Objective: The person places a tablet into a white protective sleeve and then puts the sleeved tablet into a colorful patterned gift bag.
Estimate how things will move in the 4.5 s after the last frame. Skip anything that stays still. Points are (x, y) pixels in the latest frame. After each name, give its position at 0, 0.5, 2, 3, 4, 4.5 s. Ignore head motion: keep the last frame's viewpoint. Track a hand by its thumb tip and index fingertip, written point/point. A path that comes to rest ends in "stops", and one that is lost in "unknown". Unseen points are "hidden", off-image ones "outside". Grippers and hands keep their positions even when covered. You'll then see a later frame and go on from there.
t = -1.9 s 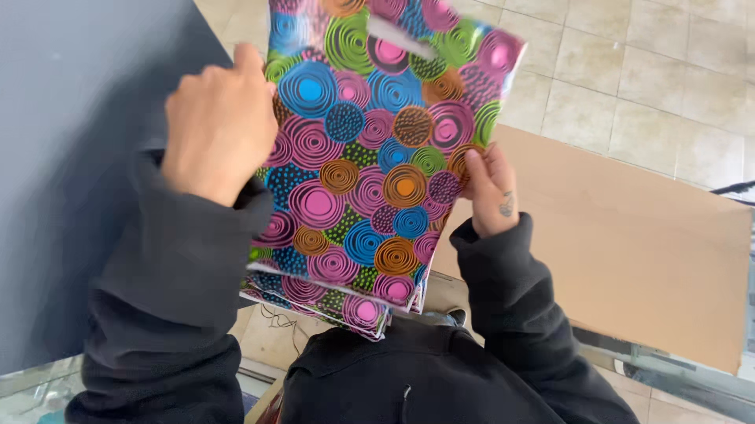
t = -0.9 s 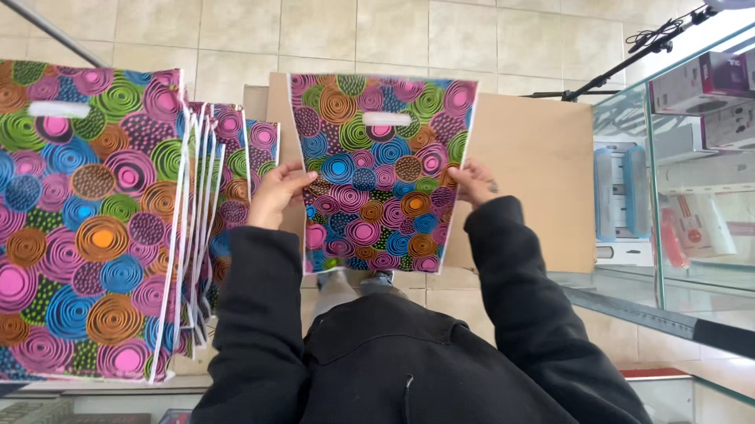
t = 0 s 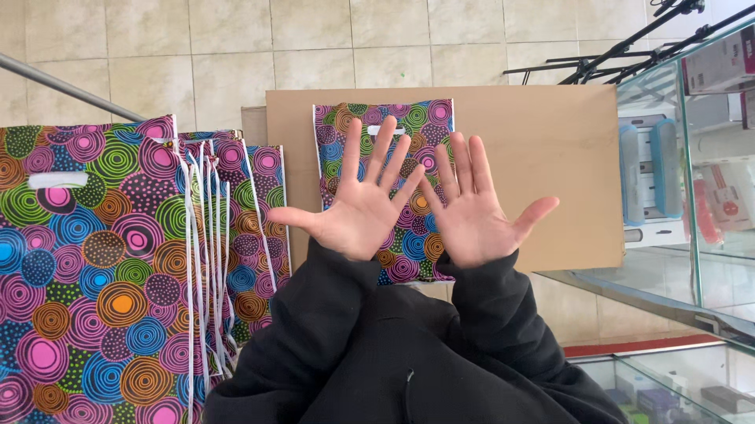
colorful circle-patterned gift bag: (385, 183) (386, 188) (366, 190) (372, 194) (402, 155) (402, 155)
white Tecnocel plastic sleeve: hidden hidden hidden (558, 157) (365, 203) (361, 205)
black tablet case with gray strap: hidden hidden hidden (545, 175) (342, 210) (346, 210)
left hand: (271, 215)/(356, 122) (406, 250)/(391, 230) (333, 222)/(302, 194) (344, 224)/(298, 200) (412, 216)/(399, 204) (422, 216)/(414, 208)
right hand: (556, 202)/(473, 139) (433, 213)/(456, 196) (435, 196)/(440, 187) (583, 172)/(590, 157) (448, 199)/(431, 200) (439, 210)/(422, 206)

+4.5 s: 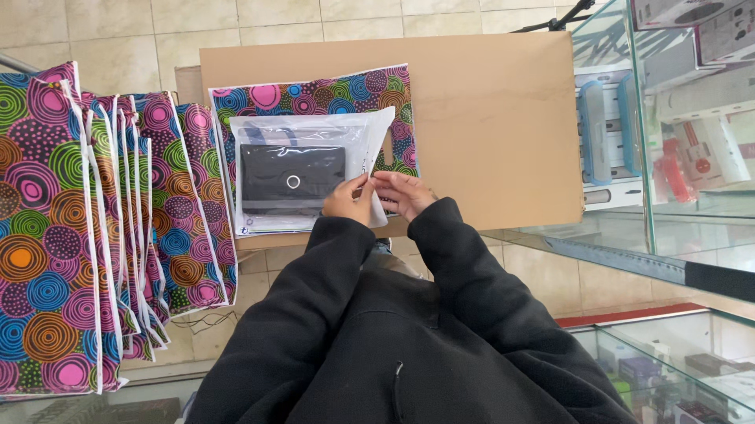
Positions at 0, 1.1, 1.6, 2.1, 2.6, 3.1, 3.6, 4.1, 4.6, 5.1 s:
colorful circle-patterned gift bag: (316, 100) (316, 100) (316, 100) (316, 100) (316, 100) (316, 100) (316, 100) (316, 100) (316, 100) (355, 127)
white Tecnocel plastic sleeve: (309, 173) (312, 178) (317, 182) (307, 186) (340, 168) (435, 107) (455, 136) (434, 127) (434, 127) (450, 141)
black tablet case with gray strap: (293, 179) (285, 181) (290, 180) (342, 196) (500, 188) (635, 184) (610, 175) (547, 147) (538, 147) (549, 148)
left hand: (374, 184)/(367, 176) (355, 186)/(354, 189) (386, 202)/(373, 199) (335, 150)/(324, 132) (314, 121)/(303, 124) (391, 94)/(392, 99) (426, 138)/(399, 129) (495, 146)/(483, 123) (508, 146)/(486, 137) (403, 147)/(386, 127)
right hand: (388, 175)/(374, 173) (369, 193)/(360, 192) (347, 176)/(338, 172) (413, 188)/(410, 171) (550, 219)/(555, 206) (676, 242)/(684, 223) (660, 222)/(662, 202) (546, 199)/(555, 188) (533, 193)/(533, 206) (434, 194)/(451, 165)

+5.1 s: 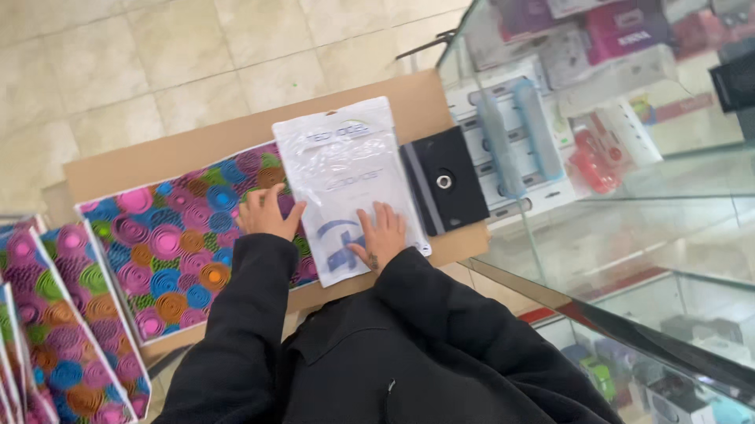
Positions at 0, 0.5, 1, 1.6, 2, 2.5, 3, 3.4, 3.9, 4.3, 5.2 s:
colorful circle-patterned gift bag: (195, 241) (167, 261) (195, 220) (149, 201) (174, 191) (213, 218) stops
left hand: (305, 206)/(285, 189) (213, 264)/(174, 250) (204, 173)/(193, 172) (135, 183)/(130, 173) (130, 187)/(93, 171) (179, 232)/(173, 225) (262, 310)/(254, 286) (264, 313)/(254, 286) (262, 319)/(250, 294) (238, 306)/(212, 281) outside
right hand: (347, 244)/(358, 212) (337, 250)/(348, 219) (278, 297)/(288, 280) (266, 224)/(284, 177) (291, 164)/(273, 142) (277, 301)/(262, 267) (181, 284)/(175, 290) (156, 166)/(158, 165) (264, 288)/(265, 277) (269, 312)/(268, 278) outside

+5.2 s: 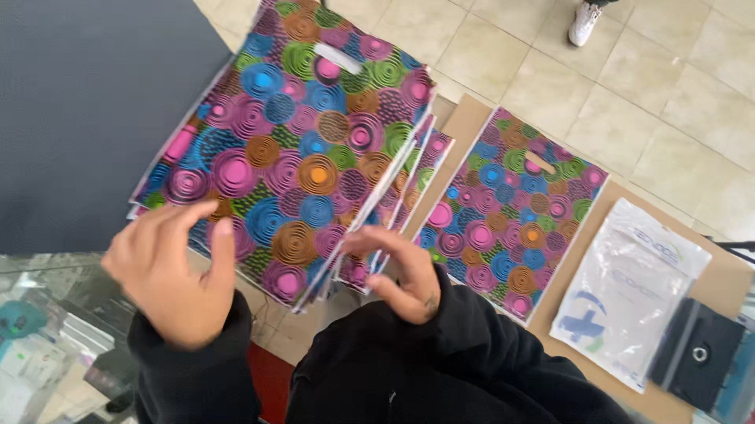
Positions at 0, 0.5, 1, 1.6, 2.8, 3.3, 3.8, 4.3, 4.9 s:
colorful circle-patterned gift bag: (287, 155) (313, 155) (321, 156) (374, 142) (536, 215) (529, 201) (493, 212) (519, 222) (487, 225)
left hand: (227, 214)/(217, 205) (275, 41)/(268, 51) (264, 37)/(265, 15) outside (463, 241)/(456, 215) (439, 210)/(428, 212) (421, 216)/(411, 212) (432, 230)/(420, 206) (443, 216)/(425, 179)
right hand: (368, 279)/(360, 234) (384, 188)/(406, 187) (371, 184)/(377, 172) (415, 190)/(443, 201) (647, 301)/(694, 316) (670, 287)/(684, 291) (719, 273)/(696, 268) (647, 266)/(650, 246) (592, 253)/(609, 241)

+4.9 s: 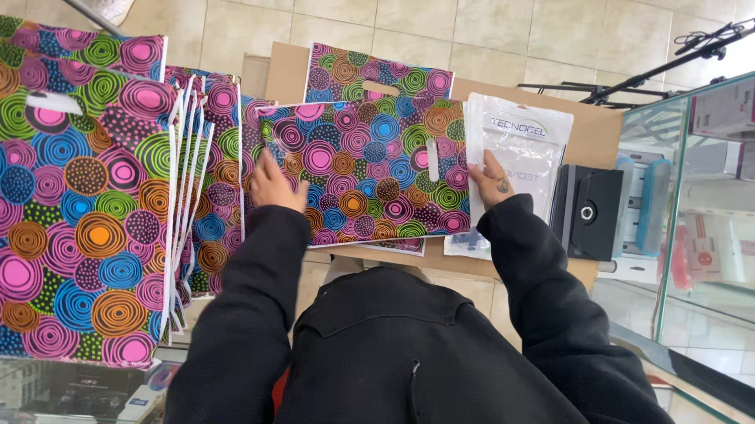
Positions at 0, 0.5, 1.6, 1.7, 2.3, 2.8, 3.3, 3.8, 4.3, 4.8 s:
colorful circle-patterned gift bag: (360, 171) (358, 169) (350, 119) stops
white Tecnocel plastic sleeve: (474, 159) (487, 161) (370, 181) (368, 184) (361, 186) (362, 189) (367, 200) (390, 203) (451, 143) (487, 179)
black tablet case with gray strap: hidden (458, 168) (352, 181) (352, 182) (349, 183) (348, 186) (339, 190) (397, 208) (658, 219) (676, 225)
left hand: (309, 182)/(272, 152) (346, 189)/(318, 161) (344, 209)/(317, 179) (367, 208)/(349, 180) (418, 207)/(412, 200) (400, 209)/(398, 207) (438, 229)/(428, 229) (387, 157)/(373, 147) (405, 119)/(399, 128) (452, 176)/(436, 178)
right hand: (462, 158)/(478, 139) (506, 156)/(532, 138) (438, 175)/(437, 170) (440, 180)/(432, 177) (422, 199)/(420, 204) (419, 212)/(416, 214) (403, 196)/(393, 188) (468, 203)/(464, 192) (652, 280)/(666, 275) (676, 284)/(681, 275)

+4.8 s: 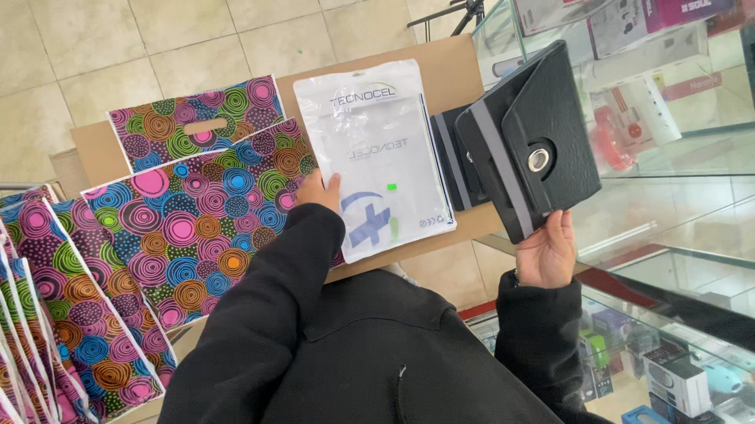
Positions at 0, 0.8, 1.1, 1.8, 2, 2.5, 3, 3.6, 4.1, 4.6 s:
colorful circle-patterned gift bag: (201, 224) (201, 224) (201, 224) (239, 227) (222, 226) (128, 229) (149, 198) (208, 202) (217, 197) (222, 190)
black tablet case with gray strap: (533, 151) (471, 149) (471, 154) (478, 153) stops
left hand: (338, 173)/(328, 180) (443, 165)/(427, 145) (450, 164)/(417, 131) (220, 156)/(214, 141) (182, 165)/(171, 146) (106, 222)/(114, 221) (84, 239)/(96, 246) (151, 237)/(160, 239) (165, 240)/(170, 245) (179, 237)/(181, 241)
right hand: (561, 207)/(563, 195) (483, 201)/(487, 198) (475, 199)/(480, 205) (377, 211)/(382, 212) (317, 232)/(321, 232) (228, 161)/(218, 125) (227, 29)/(233, 2) (296, 269)/(322, 262) (327, 244)/(344, 244) (179, 229)/(173, 220)

